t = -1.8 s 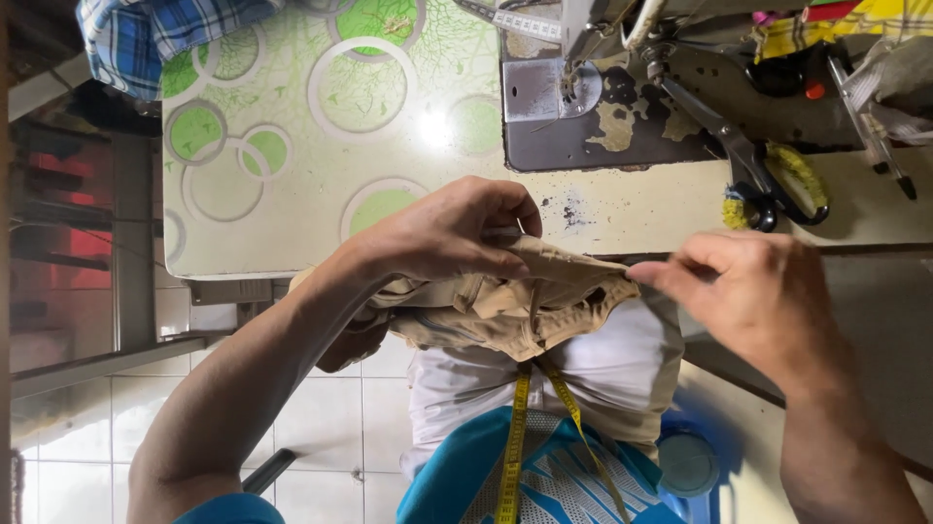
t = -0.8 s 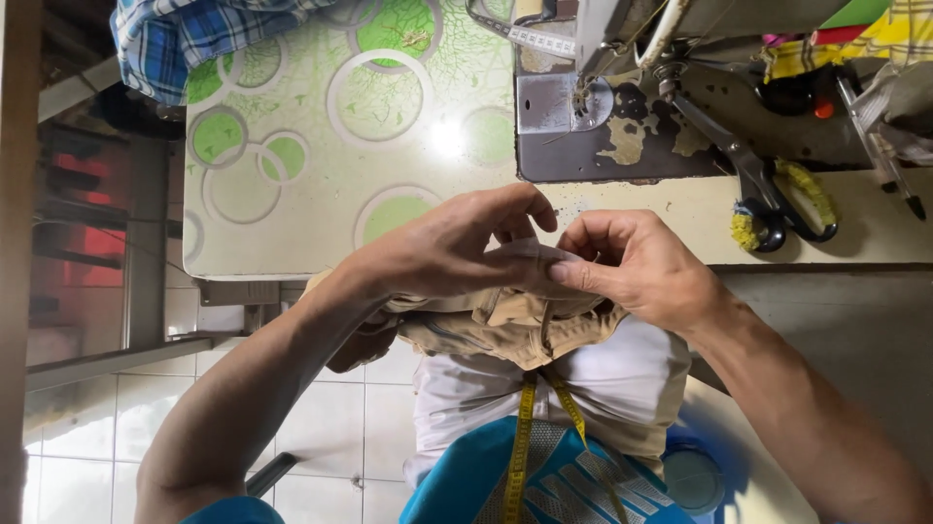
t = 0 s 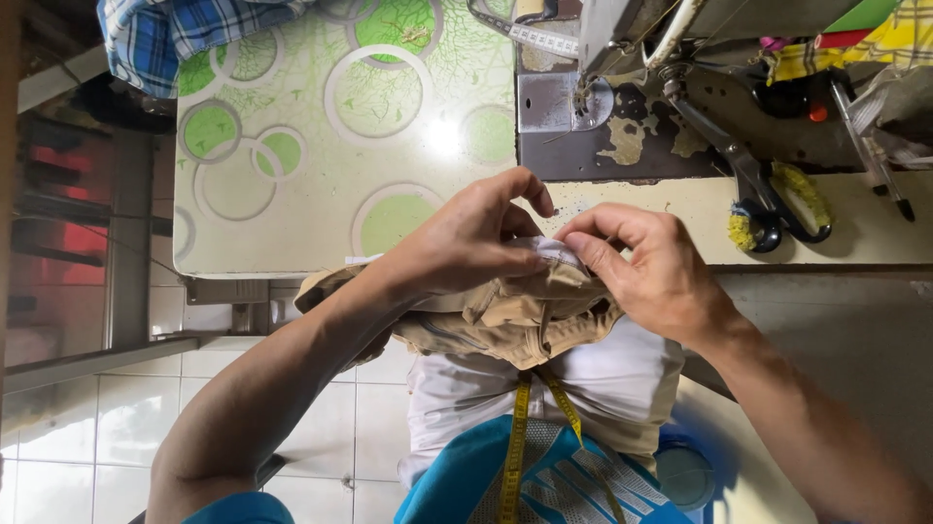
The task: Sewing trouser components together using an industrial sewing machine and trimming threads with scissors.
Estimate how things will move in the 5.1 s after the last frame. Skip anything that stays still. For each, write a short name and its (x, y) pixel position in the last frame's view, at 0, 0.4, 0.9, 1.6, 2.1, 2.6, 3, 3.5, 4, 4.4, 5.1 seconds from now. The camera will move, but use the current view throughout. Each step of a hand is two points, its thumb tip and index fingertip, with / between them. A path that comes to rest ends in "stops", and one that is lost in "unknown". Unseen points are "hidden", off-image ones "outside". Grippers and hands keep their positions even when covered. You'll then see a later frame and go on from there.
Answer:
large scissors with yellow-wrapped handles: (749, 175) (749, 175) (749, 175) (749, 175) (738, 160) (753, 232) (695, 282) (694, 286) (662, 270) (696, 242) (731, 170)
right hand: (562, 244)/(554, 252) (562, 255)/(572, 252) (576, 265)/(582, 256) (613, 243)/(601, 262) (687, 163)/(727, 113) (686, 210)/(684, 217) (594, 293)/(612, 304) (594, 281)/(641, 305) (582, 268)/(588, 270) (622, 239)/(631, 238) (581, 250)/(564, 257)

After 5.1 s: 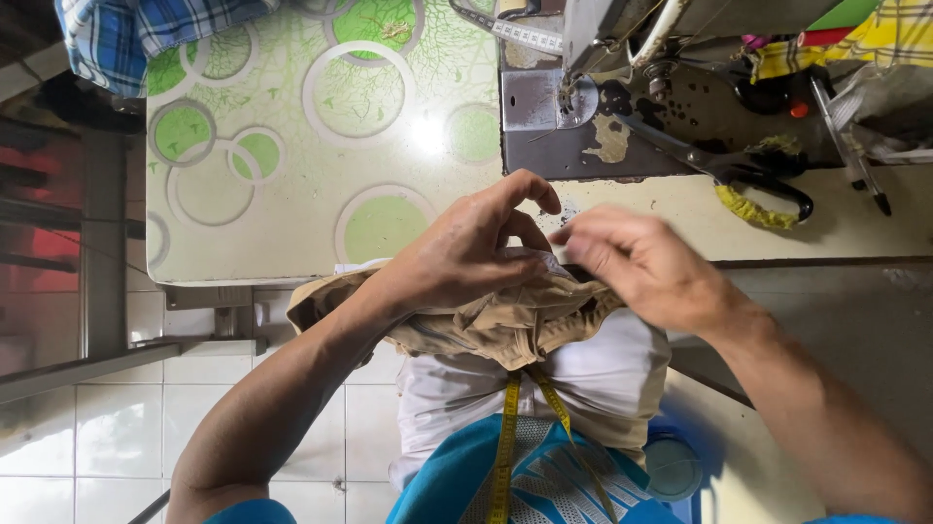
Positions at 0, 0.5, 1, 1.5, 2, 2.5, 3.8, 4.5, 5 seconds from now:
khaki trousers with white lining: (474, 323) (478, 334) (403, 296) (404, 293) (405, 294) (457, 326) (493, 312) (493, 329) (460, 337)
left hand: (546, 266)/(549, 222) (539, 270)/(543, 256) (537, 295)/(527, 295) (541, 290)/(525, 287) (538, 283)/(524, 283) (496, 298)/(492, 280) (493, 303)/(488, 304) (500, 291)/(502, 268) (498, 320)/(515, 271)
right hand: (569, 251)/(552, 257) (549, 273)/(550, 261) (539, 275)/(542, 270) (562, 261)/(550, 257) (586, 234)/(594, 255) (526, 278)/(518, 286) (527, 313)/(519, 305) (519, 328)/(513, 311) (526, 300)/(515, 282)

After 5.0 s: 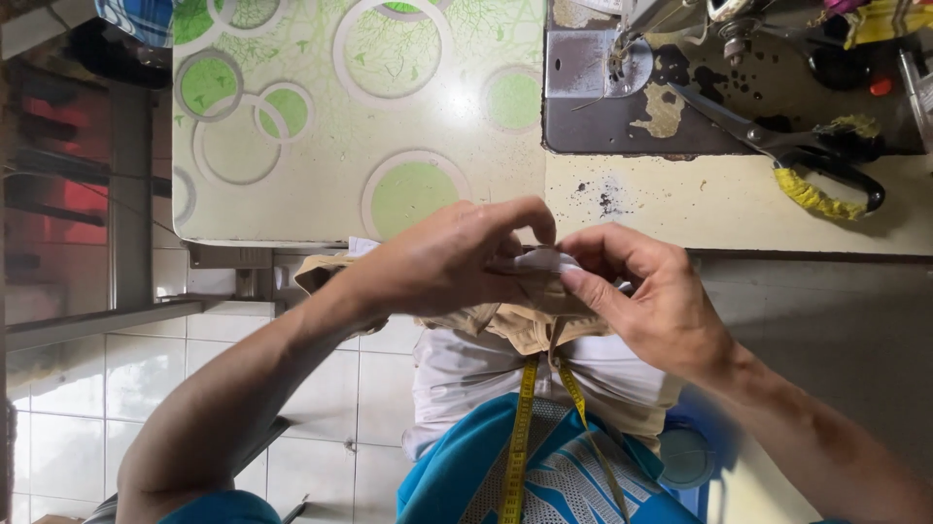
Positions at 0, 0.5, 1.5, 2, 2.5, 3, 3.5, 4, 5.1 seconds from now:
khaki trousers with white lining: (488, 314) (484, 309) (463, 386) (206, 458) (397, 272) (430, 208) (439, 201) (443, 199) (461, 179)
left hand: (529, 300)/(551, 249) (470, 289)/(490, 257) (351, 345)/(360, 327) (96, 443)/(74, 411) (500, 61)/(479, 57) (567, 98)/(546, 103) (585, 125)/(564, 96) (588, 127)/(604, 78) (571, 79)/(610, 12)
right hand: (561, 280)/(549, 261) (563, 305)/(555, 280) (676, 404)/(638, 395) outside (573, 343)/(597, 376) (651, 98)/(659, 88) (611, 55)/(641, 66) (626, 88)/(639, 105) (594, 186)/(605, 119)

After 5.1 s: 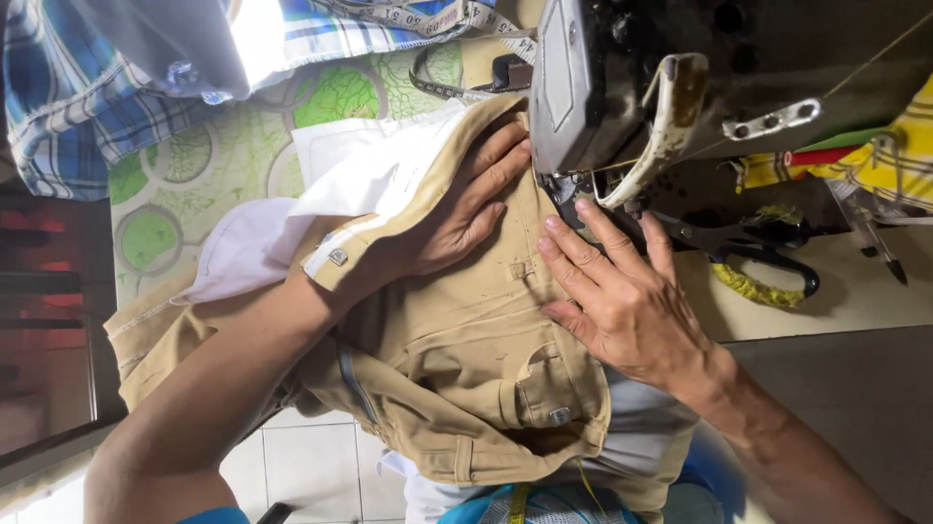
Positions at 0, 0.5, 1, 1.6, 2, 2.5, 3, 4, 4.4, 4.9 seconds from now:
khaki trousers with white lining: (408, 320) (423, 291) (397, 307) (382, 286) (328, 321) (352, 303) (344, 299) (355, 288) stops
left hand: (505, 206)/(531, 145) (526, 186)/(558, 132) (458, 174)/(512, 160) (287, 189)/(251, 203) (454, 300)/(473, 300) (529, 346)/(540, 289) (504, 330)/(503, 269) (512, 271)/(516, 262) (464, 277)/(469, 272) (482, 264)/(480, 263)
right hand: (543, 308)/(543, 243) (561, 294)/(563, 232) (607, 329)/(569, 301) (582, 411)/(561, 376) (585, 411)/(556, 379) (589, 429)/(560, 389) (541, 339)/(541, 286) (551, 342)/(550, 298) (553, 340)/(553, 299) (550, 341)/(558, 307)

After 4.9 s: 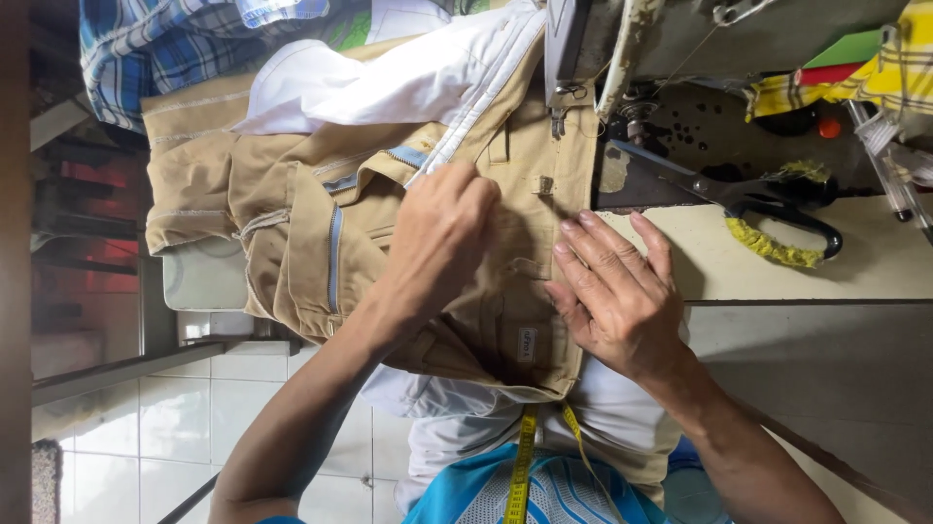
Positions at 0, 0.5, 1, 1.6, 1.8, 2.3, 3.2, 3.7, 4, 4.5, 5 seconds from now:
khaki trousers with white lining: (364, 218) (365, 220) (367, 220) (371, 217) (357, 229) (324, 228) stops
left hand: (487, 211)/(485, 209) (488, 207)/(481, 206) (512, 257)/(536, 237) (577, 336)/(543, 314) (450, 289)/(455, 295) (471, 240)/(438, 242) (507, 184)/(491, 194) (504, 204)/(498, 198) (499, 200)/(497, 194) (500, 193)/(503, 198) (492, 188)/(498, 193)
right hand: (542, 282)/(553, 250) (543, 280)/(555, 248) (571, 312)/(579, 291) (532, 400)/(553, 420) (548, 372)/(544, 340) (513, 201)/(503, 185) (520, 155)/(514, 156) (518, 169)/(506, 145) (506, 180)/(496, 165) (524, 166)/(502, 164) (519, 177)/(504, 182)

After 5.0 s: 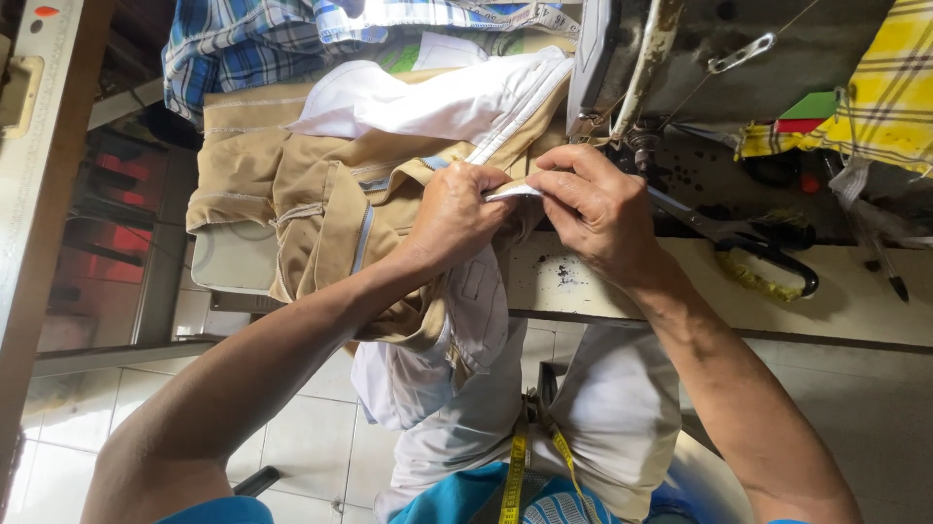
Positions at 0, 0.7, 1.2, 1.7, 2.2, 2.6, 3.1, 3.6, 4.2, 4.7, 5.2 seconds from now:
khaki trousers with white lining: (369, 211) (369, 211) (369, 211) (370, 209) (369, 209) (373, 208) (373, 209) (369, 213) (371, 211) (388, 227) (369, 238)
left hand: (514, 198)/(517, 203) (517, 201)/(517, 204) (516, 203)/(515, 205) (522, 219)/(518, 216) (518, 193)/(512, 207) (519, 214)/(524, 207) (518, 214)/(522, 219) (509, 215)/(503, 220) (489, 277)/(476, 240) (408, 219)/(437, 209) (399, 234)/(415, 221)
right hand: (541, 186)/(528, 187) (534, 175)/(523, 178) (537, 186)/(530, 191) (541, 196)/(534, 204) (554, 191)/(537, 179) (542, 183)/(526, 173) (536, 194)/(534, 188) (523, 197)/(514, 196) (540, 217)/(528, 206) (529, 209)/(526, 199) (475, 206)/(476, 193)

